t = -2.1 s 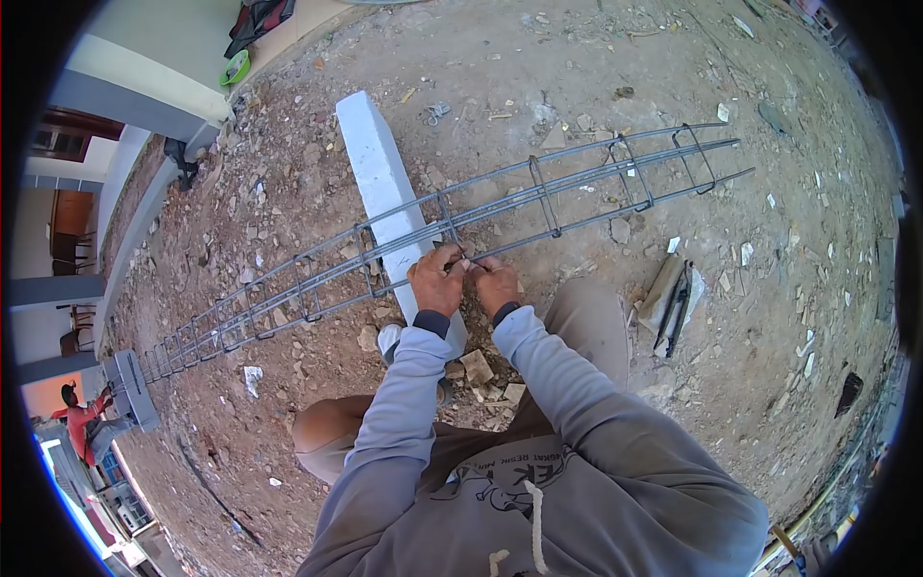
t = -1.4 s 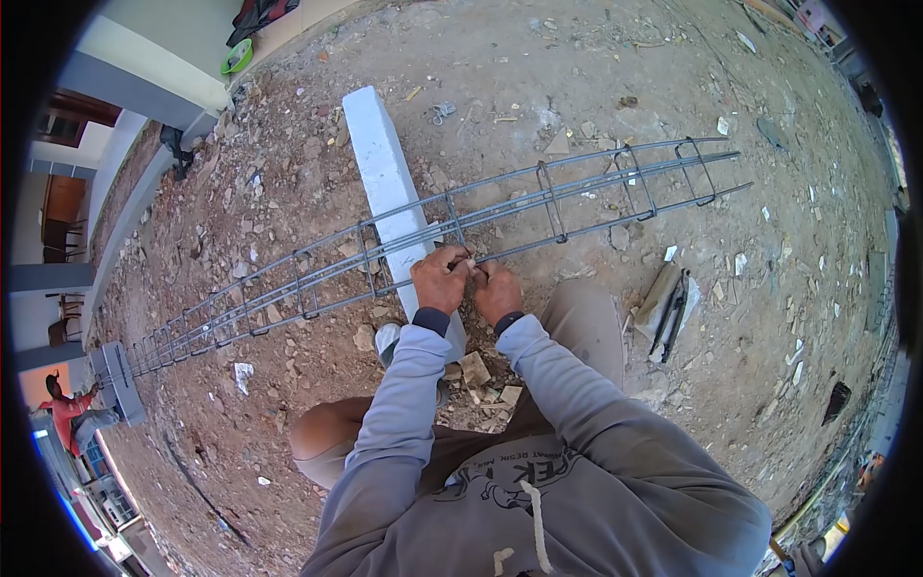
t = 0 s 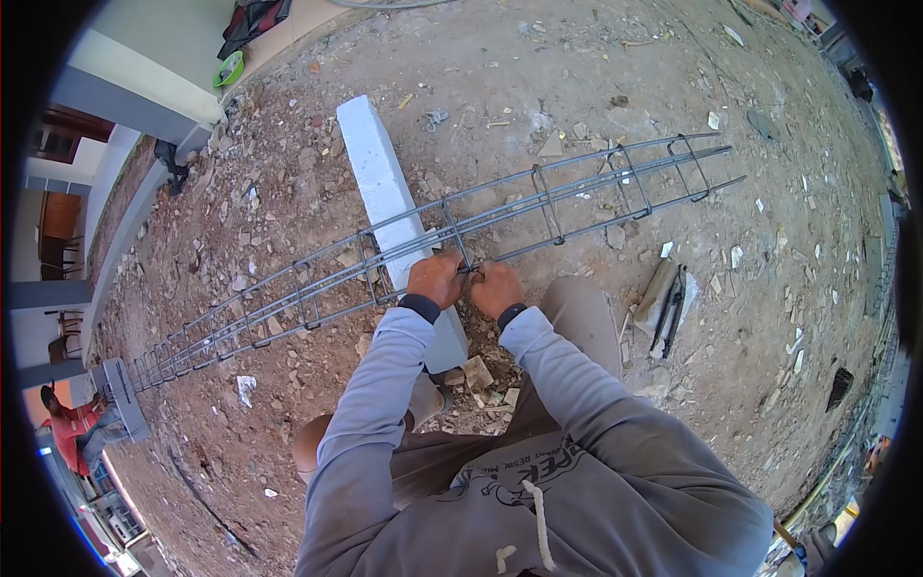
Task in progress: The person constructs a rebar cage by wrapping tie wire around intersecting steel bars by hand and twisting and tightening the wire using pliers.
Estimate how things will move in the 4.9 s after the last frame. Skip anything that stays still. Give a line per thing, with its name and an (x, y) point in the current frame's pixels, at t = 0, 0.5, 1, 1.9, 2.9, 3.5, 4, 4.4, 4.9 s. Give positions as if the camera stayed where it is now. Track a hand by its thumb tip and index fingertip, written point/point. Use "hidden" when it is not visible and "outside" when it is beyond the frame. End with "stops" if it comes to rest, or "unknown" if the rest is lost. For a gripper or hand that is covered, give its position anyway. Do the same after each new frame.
left hand: (464, 280)/(456, 269) (458, 262)/(449, 245) (459, 260)/(457, 247) (462, 263)/(456, 272) (465, 264)/(456, 272) (467, 263)/(459, 269) (476, 264)/(463, 267) stops

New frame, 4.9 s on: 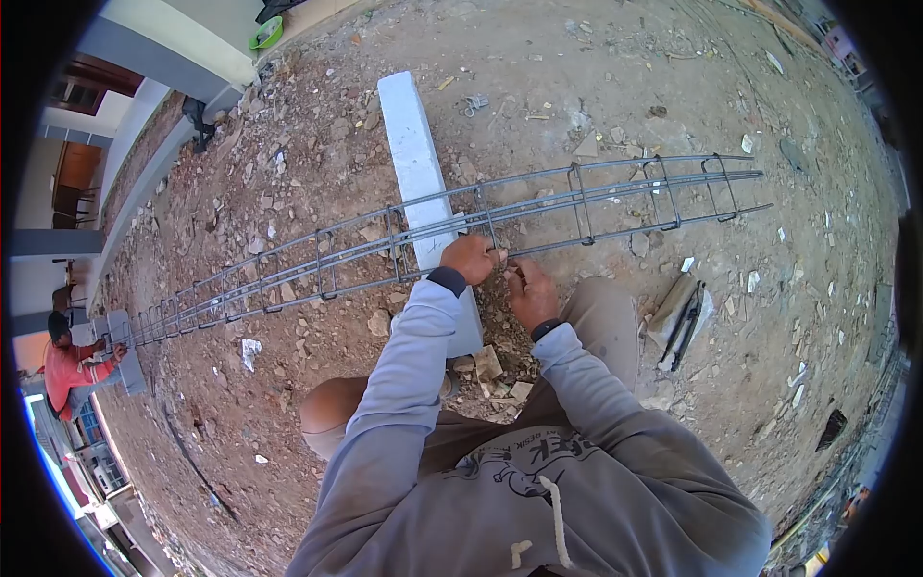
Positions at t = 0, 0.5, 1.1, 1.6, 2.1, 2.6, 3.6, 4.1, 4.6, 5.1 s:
dark steel pliers: (684, 325) (684, 325) (684, 325) (684, 325) (695, 316) (561, 323) (525, 307) (524, 308) (523, 326) (525, 329)
left hand: (503, 253)/(485, 257) (502, 254)/(483, 258) (501, 254)/(485, 261) (499, 254)/(486, 261) (502, 254)/(484, 265) (502, 254)/(484, 264) (503, 253)/(486, 258) (503, 252)/(486, 259) (502, 253)/(486, 256) (510, 278)/(532, 286)
right hand: (509, 272)/(513, 263) (503, 281)/(505, 266) (501, 269)/(499, 268) (639, 269)/(651, 253) (678, 342)/(690, 333) (569, 369)/(563, 329) (538, 353)/(544, 321) (540, 350)/(547, 327) (528, 335)/(521, 351) (534, 334)/(519, 358)

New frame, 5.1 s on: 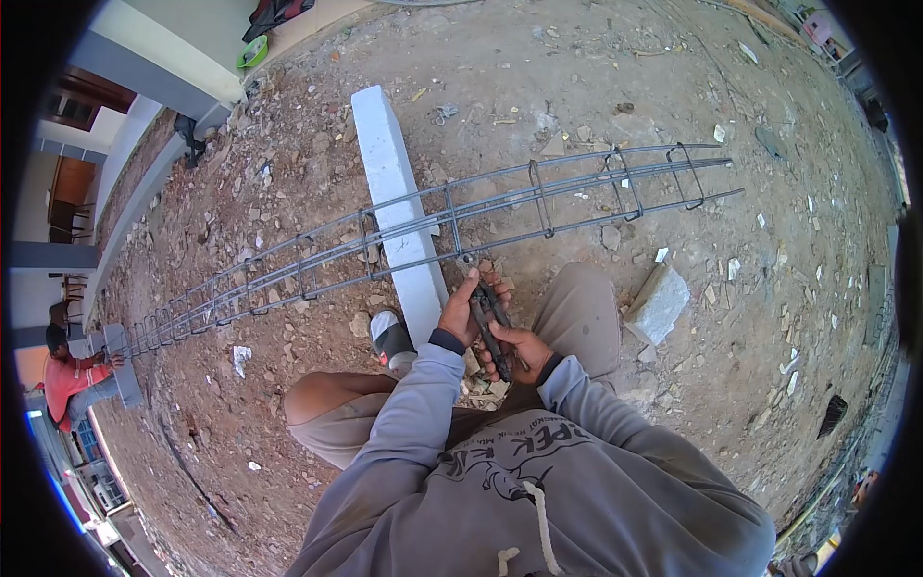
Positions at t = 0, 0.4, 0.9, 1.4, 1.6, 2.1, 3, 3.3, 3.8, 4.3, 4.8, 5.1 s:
dark steel pliers: (487, 317) (498, 327) (496, 323) (508, 317) (499, 319) (505, 316) (490, 309) (504, 322) (485, 321) (497, 330) (490, 326) (498, 328)
left hand: (472, 269)/(495, 278) (487, 265)/(493, 290) (485, 276)/(499, 277) (495, 267)/(501, 283) (484, 274)/(499, 279) (494, 272)/(504, 281) (491, 278)/(500, 283) (491, 269)/(500, 286) (481, 272)/(497, 280) (488, 275)/(482, 295) (480, 274)/(490, 291) (488, 270)/(485, 290)
right hand: (495, 321)/(483, 345) (488, 354)/(502, 349) (501, 336)/(494, 355) (513, 345)/(525, 330) (506, 331)/(494, 350) (506, 344)/(529, 325) (492, 346)/(505, 344) (504, 347)/(517, 337) (487, 336)/(483, 355) (487, 347)/(488, 347) (484, 343)/(479, 354) (490, 345)/(496, 345)

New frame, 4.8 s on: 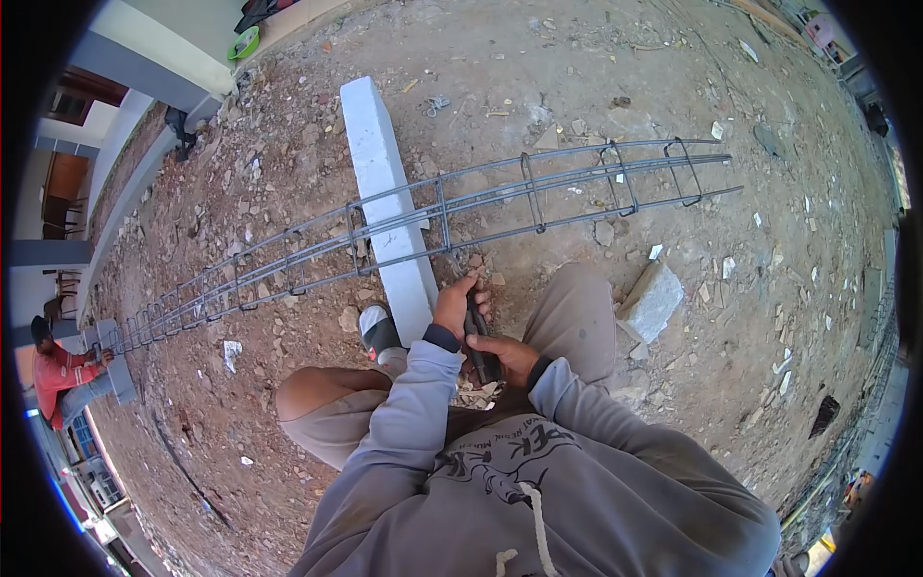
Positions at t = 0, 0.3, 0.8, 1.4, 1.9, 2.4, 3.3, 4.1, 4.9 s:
dark steel pliers: (477, 326) (486, 325) (481, 333) (475, 323) (472, 316) (554, 168) (559, 192) stops
thin tie wire: (451, 255) (451, 254) (450, 254) (451, 257) (445, 273) (274, 417) hidden (278, 353) outside
left hand: (469, 270)/(479, 288) (477, 266)/(474, 286) (476, 270)/(466, 284) (474, 273)/(470, 276) (450, 283)/(452, 282) (262, 427)/(261, 403) (341, 369)/(336, 361) (266, 365)/(267, 356) (300, 312)/(299, 302)
right hand: (472, 341)/(468, 353) (479, 343)/(485, 343) (473, 351)/(475, 348) (472, 353)/(477, 347) (477, 347)/(470, 331) (545, 206)/(561, 171) (552, 273)/(569, 252) (291, 340)/(296, 329) unknown

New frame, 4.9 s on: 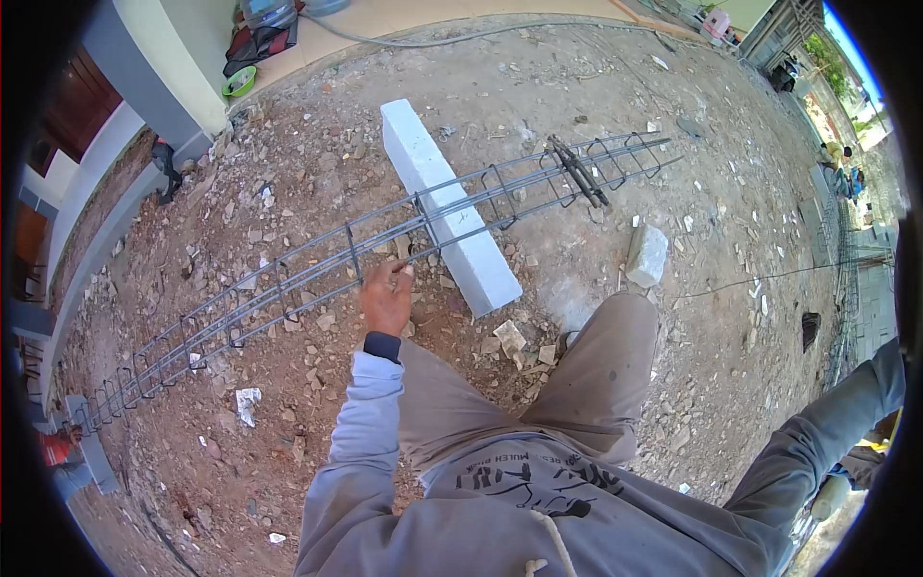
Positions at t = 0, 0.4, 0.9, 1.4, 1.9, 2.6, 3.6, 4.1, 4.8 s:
thin tie wire: (721, 288) (491, 245) (450, 275) (471, 275) (463, 288) (453, 275) (442, 249) stops
left hand: (407, 270)/(401, 264) (437, 248)/(429, 237) (437, 245)/(432, 236) (452, 261)/(461, 250) (438, 253)/(438, 254) (446, 255)/(442, 253) (438, 247)/(438, 235) (439, 247)/(439, 233) (437, 242)/(437, 244)

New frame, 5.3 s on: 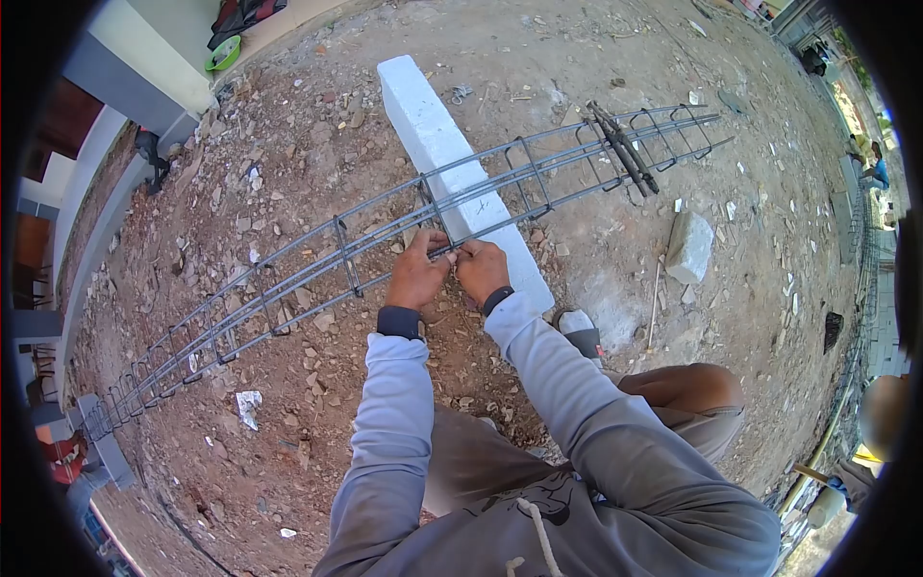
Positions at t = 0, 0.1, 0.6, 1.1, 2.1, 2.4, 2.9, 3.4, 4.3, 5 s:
thin tie wire: (451, 254) (450, 255) (449, 252) (450, 249) (449, 248) (448, 247) (449, 249) (459, 258) (436, 243) (492, 286)
left hand: (451, 255)/(441, 240) (451, 260)/(441, 240) (450, 259)/(440, 245) (450, 253)/(440, 247) (434, 244)/(423, 226) (436, 245)/(430, 228) (439, 242)/(440, 236) (448, 257)/(450, 249) (423, 234)/(425, 225) (450, 245)/(439, 234)
right hand: (459, 253)/(459, 253) (458, 254)/(460, 255) (453, 245)/(456, 263) (449, 245)/(461, 261) (453, 248)/(456, 256) (452, 250)/(454, 261) (454, 250)/(459, 264) (460, 264)/(455, 271) (447, 260)/(449, 253) (506, 254)/(513, 257)

